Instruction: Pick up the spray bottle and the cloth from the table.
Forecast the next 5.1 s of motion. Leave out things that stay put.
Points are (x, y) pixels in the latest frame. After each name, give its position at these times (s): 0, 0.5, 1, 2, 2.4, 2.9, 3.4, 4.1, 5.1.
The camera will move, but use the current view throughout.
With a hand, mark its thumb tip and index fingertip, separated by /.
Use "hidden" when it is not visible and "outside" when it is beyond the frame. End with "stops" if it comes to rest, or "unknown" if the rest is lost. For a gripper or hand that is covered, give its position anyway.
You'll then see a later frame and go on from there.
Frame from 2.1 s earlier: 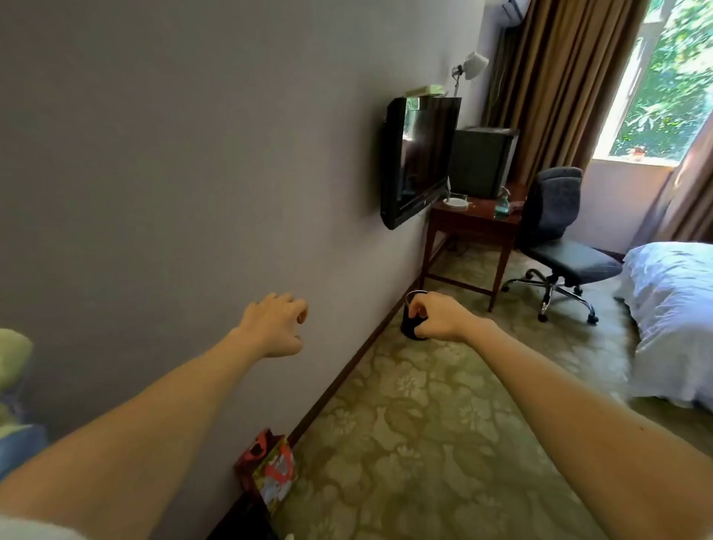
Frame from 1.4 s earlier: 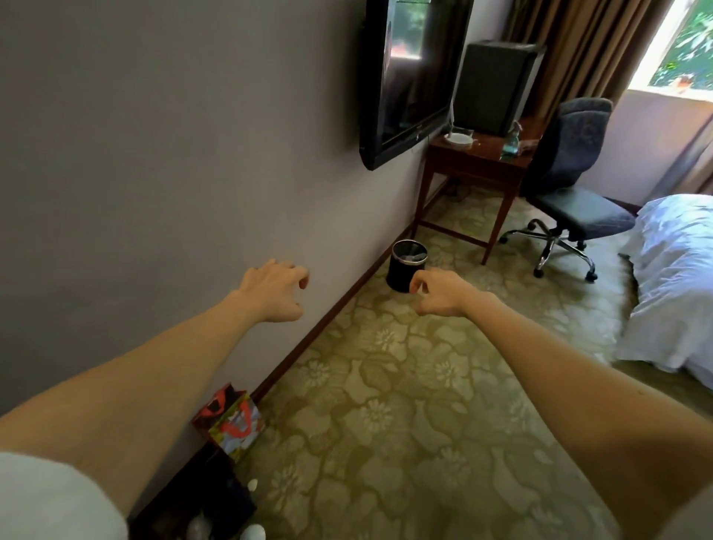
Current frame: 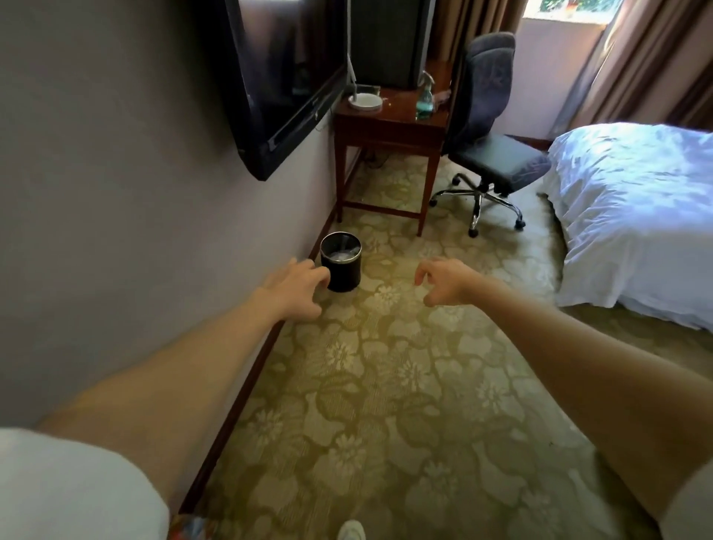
left hand: (318, 306)/(326, 288) (365, 270)/(372, 255) (415, 214)/(418, 203) (436, 173)/(438, 165) (421, 139)/(422, 134) (426, 133)/(428, 128) (448, 111)/(448, 107) (447, 108)/(444, 106) (434, 93)/(422, 92)
right hand: (423, 301)/(414, 280) (459, 271)/(451, 255) (494, 220)/(484, 208) (502, 185)/(494, 177) (478, 148)/(473, 144) (476, 143)/(473, 141) (491, 118)/(484, 114) (484, 115)/(476, 112) (457, 95)/(450, 94)

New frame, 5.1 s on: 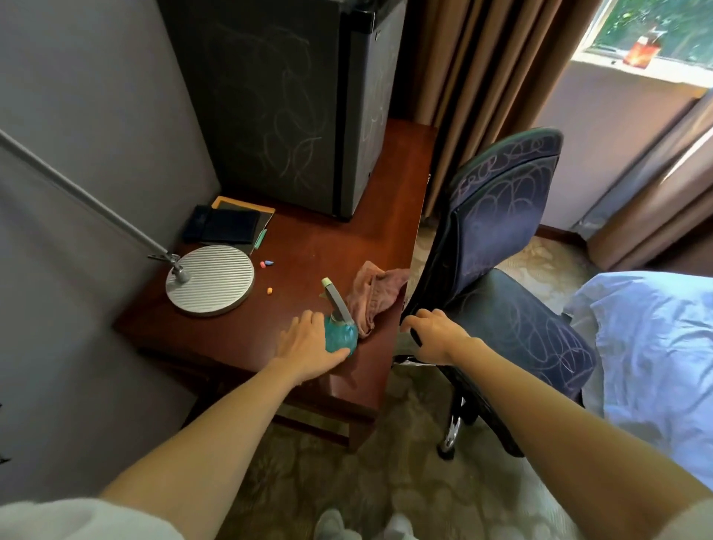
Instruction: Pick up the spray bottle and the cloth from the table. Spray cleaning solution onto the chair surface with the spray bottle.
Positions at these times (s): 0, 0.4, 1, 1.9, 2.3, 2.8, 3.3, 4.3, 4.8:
teal spray bottle: (341, 330) (342, 332) (340, 329) (345, 354) (365, 382) (434, 422) (548, 477) (563, 425) (561, 408)
pinkish-brown cloth: (375, 292) (375, 292) (365, 296) (395, 328) (431, 369) (513, 397) (636, 438) (635, 378) (620, 343)
left hand: (350, 347)/(323, 320) (355, 316)/(322, 292) (351, 310)/(323, 289) (357, 333)/(339, 305) (384, 363)/(371, 330) (463, 405)/(444, 372) (589, 454)/(560, 424) (601, 382)/(576, 382) (597, 368)/(571, 363)
right hand: (417, 346)/(402, 323) (404, 304)/(381, 280) (369, 315)/(346, 291) (412, 320)/(389, 305) (447, 367)/(428, 340) (531, 396)/(511, 369) (661, 433)/(631, 406) (657, 369)/(630, 349) (638, 335)/(619, 318)

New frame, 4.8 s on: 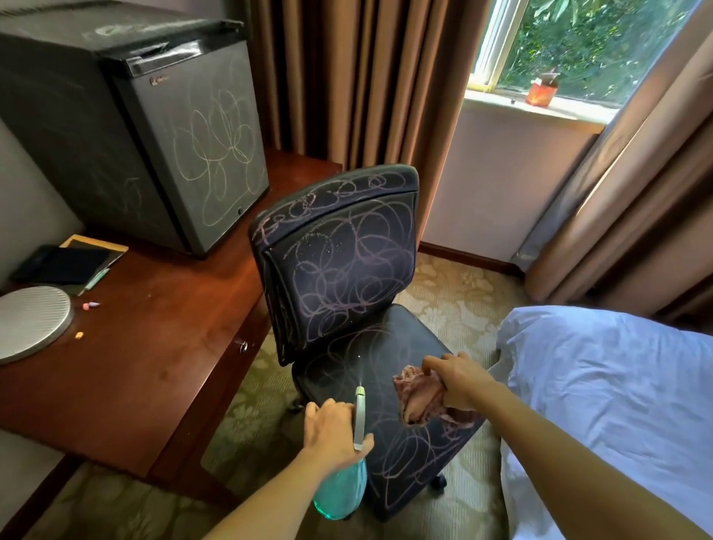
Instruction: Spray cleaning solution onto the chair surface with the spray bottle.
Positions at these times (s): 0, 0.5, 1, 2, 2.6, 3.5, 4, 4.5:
teal spray bottle: (343, 477) (396, 499) outside outside outside outside outside outside
pinkish-brown cloth: (423, 396) (462, 391) (520, 418) (537, 466) (561, 482) (597, 492) (583, 493) (559, 490)
left hand: (374, 429)/(357, 423) (420, 446)/(395, 432) (474, 482)/(448, 498) outside outside outside outside outside
right hand: (437, 389)/(422, 367) (474, 382)/(455, 362) (531, 405)/(509, 390) (546, 459)/(521, 439) (567, 468)/(539, 447) (606, 483)/(580, 462) (594, 483)/(564, 460) (565, 483)/(538, 458)

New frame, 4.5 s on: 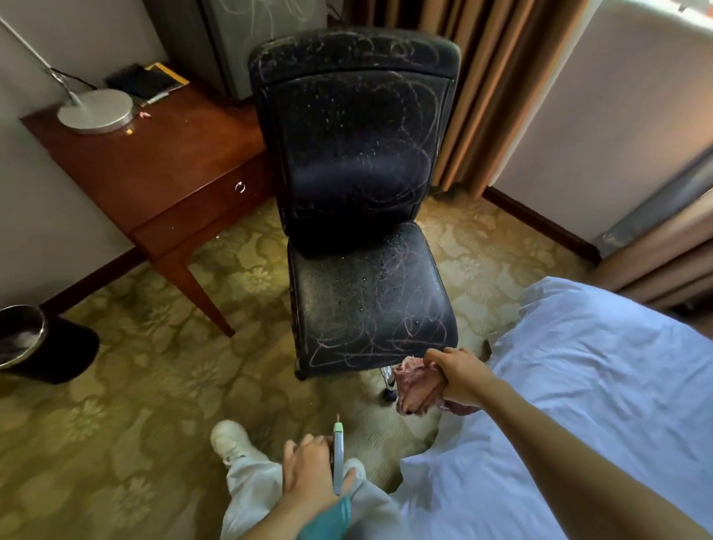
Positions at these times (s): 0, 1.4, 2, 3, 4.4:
teal spray bottle: (332, 511) (398, 368) (386, 297) (445, 240) (510, 231)
pinkish-brown cloth: (423, 386) (467, 336) (460, 270) (496, 206) (502, 174)
left hand: (359, 463)/(337, 456) (430, 331)/(406, 313) (409, 267)/(389, 254) (461, 214)/(435, 212) (511, 206)/(481, 206)
right hand: (432, 383)/(422, 356) (484, 330)/(470, 309) (472, 264)/(464, 247) (505, 203)/(492, 191) (510, 170)/(491, 160)

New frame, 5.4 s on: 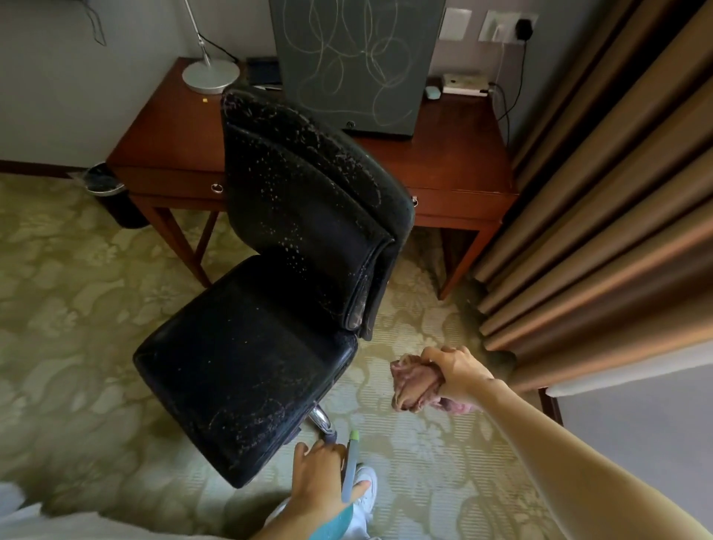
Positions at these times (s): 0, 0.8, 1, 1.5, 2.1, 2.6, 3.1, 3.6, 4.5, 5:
teal spray bottle: (339, 512) (375, 414) (404, 385) (469, 322) (442, 294) (455, 274) (466, 262) (466, 251) (494, 295) (496, 311)
pinkish-brown cloth: (420, 384) (431, 338) (451, 313) (483, 267) (446, 227) (433, 214) (427, 204) (433, 201) (440, 210) (442, 229)
left hand: (370, 477)/(345, 458) (397, 382)/(374, 366) (420, 349)/(392, 337) (465, 287)/(433, 298) (433, 266)/(406, 281) (438, 247)/(414, 273) (446, 237)/(436, 260) (443, 230)/(443, 250) (474, 274)/(458, 296) (473, 288)/(465, 311)
right hand: (433, 390)/(421, 360) (440, 343)/(428, 315) (459, 312)/(445, 290) (495, 266)/(474, 252) (457, 228)/(438, 216) (446, 206)/(426, 203) (438, 194)/(417, 194) (442, 193)/(423, 193) (446, 198)/(428, 202) (449, 217)/(430, 222)

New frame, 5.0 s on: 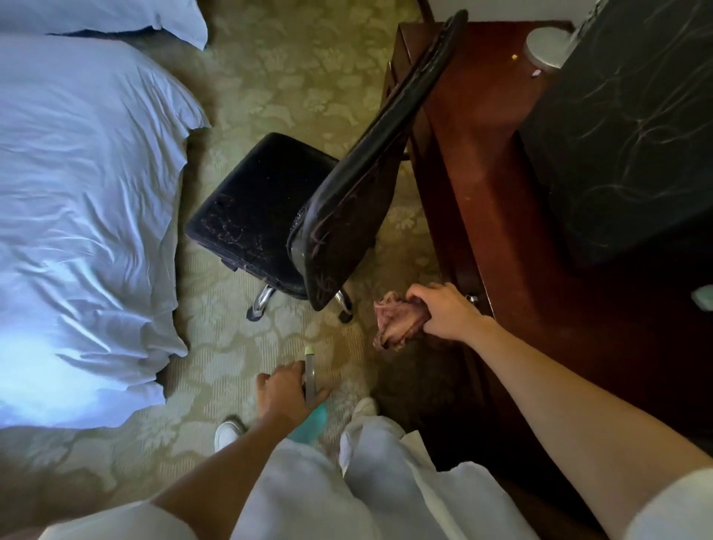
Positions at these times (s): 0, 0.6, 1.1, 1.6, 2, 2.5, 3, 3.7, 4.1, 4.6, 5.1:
teal spray bottle: (309, 416) (171, 409) (92, 385) (121, 228) (122, 167) (125, 108) (136, 115) (164, 96) (199, 34) outside outside
pinkish-brown cloth: (400, 320) (268, 335) (207, 322) (200, 204) (205, 158) (185, 115) (193, 143) (212, 136) (224, 67) (238, 12) (261, 16)
left hand: (333, 379)/(308, 377) (201, 374)/(191, 352) (131, 351)/(113, 342) (136, 209)/(128, 197) (138, 146)/(129, 140) (144, 98)/(147, 88) (152, 108)/(166, 95) (181, 92)/(192, 83) (213, 35)/(224, 26) outside outside
right hand: (422, 326)/(406, 302) (286, 338)/(277, 310) (225, 321)/(217, 299) (217, 199)/(209, 180) (217, 157)/(215, 140) (190, 119)/(204, 102) (191, 148)/(214, 132) (210, 141)/(235, 127) (213, 71)/(245, 63) (232, 14)/(259, 6) (258, 17)/(283, 9)

